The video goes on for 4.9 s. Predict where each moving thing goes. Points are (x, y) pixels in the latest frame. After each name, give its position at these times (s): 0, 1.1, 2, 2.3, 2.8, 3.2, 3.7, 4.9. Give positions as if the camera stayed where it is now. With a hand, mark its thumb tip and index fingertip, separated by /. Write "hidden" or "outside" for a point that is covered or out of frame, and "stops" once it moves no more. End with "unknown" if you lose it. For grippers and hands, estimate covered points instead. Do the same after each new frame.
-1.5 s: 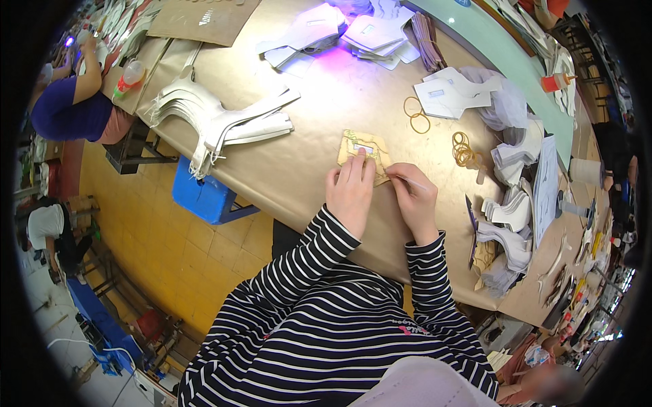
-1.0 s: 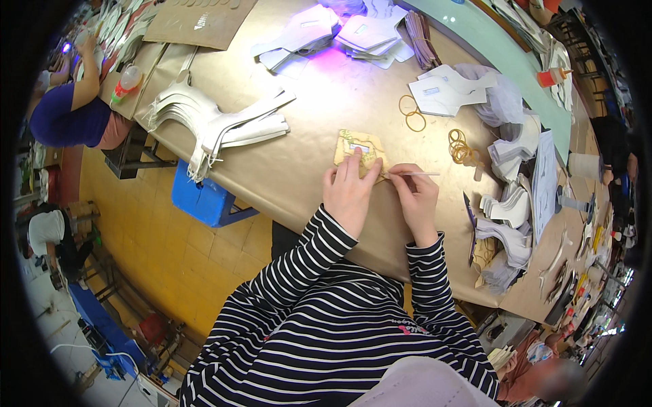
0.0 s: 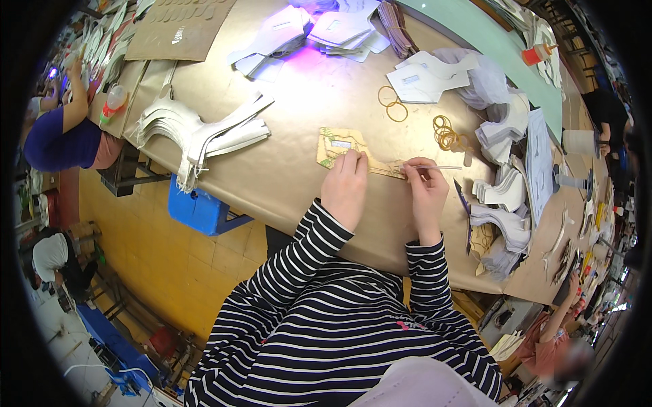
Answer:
yellow cardboard template: (350, 149) (350, 149) (350, 152) (355, 183) (353, 186) (354, 178) (359, 176) (377, 141)
thin silver marking pen: (432, 168) (421, 180) (402, 192) (395, 196) (395, 197) (391, 192) (391, 200) (415, 199)
white fabric shoe piece: hidden hidden (358, 166) (368, 160) (351, 161) (346, 17) (342, 22) (342, 22)
white fabric shoe piece: (423, 78) (423, 78) (423, 78) (423, 78) (423, 78) (423, 78) (427, 78) (347, 165)
left hand: (359, 176)/(370, 158) (371, 187)/(378, 164) (318, 143)/(324, 109) (339, 156)/(358, 136) (337, 147)/(337, 142) (311, 17)/(304, 8) (399, 100)/(388, 66) (297, 149)/(295, 130)
right hand: (405, 168)/(405, 164) (406, 178)/(404, 174) (388, 178)/(393, 164) (381, 182)/(385, 169) (381, 199)/(384, 178) (380, 191)/(384, 176) (381, 191)/(384, 181) (408, 168)/(408, 166)

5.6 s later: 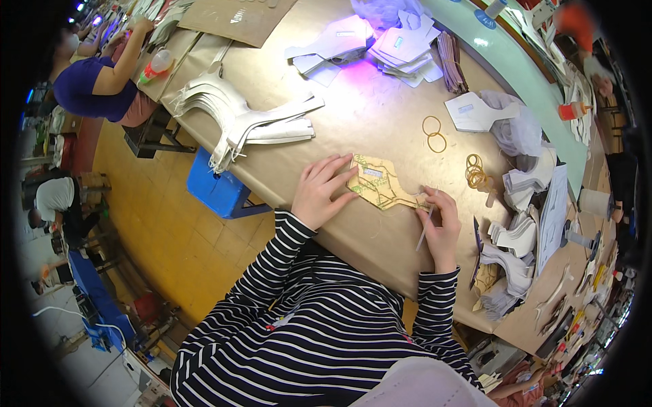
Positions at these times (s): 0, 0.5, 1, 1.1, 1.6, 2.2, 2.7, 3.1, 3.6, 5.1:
thin silver marking pen: (425, 228) (423, 228) (427, 227) (427, 226) (426, 227) (430, 222) (428, 224) (428, 222) (453, 212) (412, 175)
left hand: (353, 196)/(356, 168) (351, 196)/(354, 167) (351, 195)/(353, 170) (351, 194)/(353, 169) (352, 195)/(353, 170) (352, 193)/(351, 173) (359, 193)/(382, 172) (358, 201)/(387, 183) (367, 201)/(388, 183) (370, 199)/(387, 183)
right hand: (418, 210)/(428, 199) (419, 212)/(427, 201) (420, 215)/(429, 203) (421, 214)/(429, 203) (423, 214)/(430, 205) (423, 213)/(431, 204) (423, 213)/(430, 204) (422, 213)/(430, 205) (438, 191)/(436, 182) (395, 174)/(392, 168)

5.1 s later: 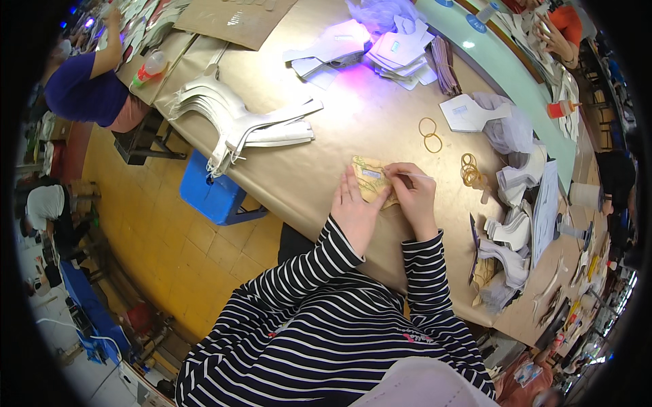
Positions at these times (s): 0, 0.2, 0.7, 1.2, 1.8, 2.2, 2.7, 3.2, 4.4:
thin silver marking pen: (410, 175) (403, 175) (417, 182) (378, 162) (384, 169) (376, 173) (432, 174) (408, 185) (410, 203)
left hand: (368, 201)/(385, 184) (365, 201)/(384, 183) (367, 200)/(387, 182) (367, 206)/(365, 196) (365, 208)/(366, 196) (362, 209)/(358, 184) (364, 202)/(387, 183) (363, 201)/(386, 182) (357, 203)/(378, 184)
right hand: (392, 174)/(389, 169) (390, 174)/(387, 168) (399, 180)/(398, 176) (363, 177)/(363, 171) (366, 181)/(366, 176) (365, 190)/(366, 185) (403, 176)/(403, 172) (396, 183)/(393, 177) (398, 198)/(398, 194)

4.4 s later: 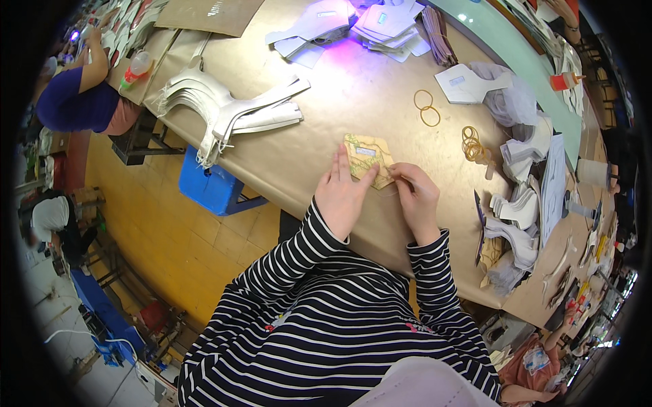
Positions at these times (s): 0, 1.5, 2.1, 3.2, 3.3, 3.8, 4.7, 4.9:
thin silver marking pen: (410, 181) (405, 175) (412, 179) (414, 183) (414, 183) (412, 180) (444, 183) (429, 181)
right hand: (396, 177)/(396, 172) (390, 181)/(386, 178) (396, 182)/(392, 179) (401, 183)/(399, 179) (401, 183)/(399, 179) (398, 177)/(396, 172) (421, 177)/(421, 174) (407, 180)/(408, 176)

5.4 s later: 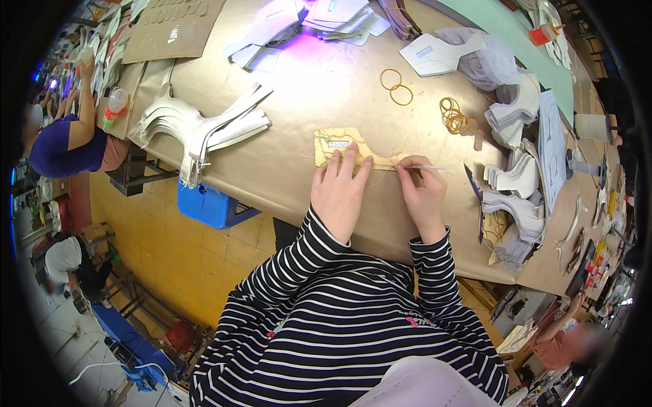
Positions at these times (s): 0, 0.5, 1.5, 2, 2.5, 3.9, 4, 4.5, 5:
yellow cardboard template: (348, 149) (348, 149) (348, 149) (348, 149) (348, 149) (437, 107) (440, 108) (462, 106) (359, 138)
thin silver marking pen: (422, 167) (424, 175) (431, 171) (428, 172) (447, 174) (451, 173) (452, 172) (461, 180) (408, 174)
white fabric shoe piece: (435, 55) (435, 55) (435, 55) (435, 55) (435, 55) (440, 55) (441, 56) (416, 61) (332, 134)
left hand: (362, 181)/(368, 158) (363, 179)/(368, 156) (360, 179)/(367, 157) (361, 179)/(367, 157) (346, 166)/(336, 128) (415, 68)/(414, 38) (418, 74)/(419, 40) (388, 55)/(390, 38) (303, 133)/(301, 113)
right hand: (400, 167)/(402, 164) (404, 169)/(404, 168) (409, 169)/(410, 169) (409, 170)/(409, 170) (428, 162)/(426, 155) (434, 147)/(441, 144) (437, 147)/(443, 144) (448, 149)/(454, 148) (391, 166)/(393, 158)

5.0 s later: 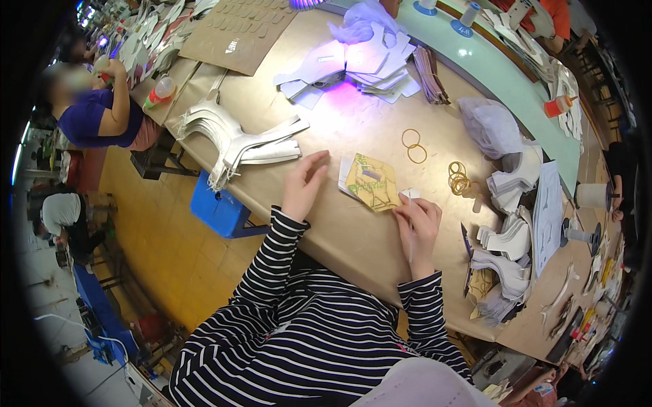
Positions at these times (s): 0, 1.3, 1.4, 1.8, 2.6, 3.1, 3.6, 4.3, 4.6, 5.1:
thin silver marking pen: (410, 224) (426, 220) (427, 221) (427, 218) (425, 217) (425, 216) (419, 184) (427, 210) (426, 212) (430, 192)
left hand: (327, 170)/(328, 151) (348, 199)/(347, 179) (348, 199)/(347, 179) (348, 199)/(346, 179) (359, 196)/(351, 174) (369, 214)/(376, 188) (369, 205)/(376, 185) (361, 206)/(371, 190) stops
right hand: (397, 214)/(399, 208) (418, 210)/(422, 196) (418, 210)/(422, 196) (417, 208)/(421, 197) (416, 208)/(420, 198) (418, 206)/(421, 196) (400, 172)/(394, 162) (416, 208)/(420, 190) (415, 208)/(420, 191) (414, 181)/(411, 173)

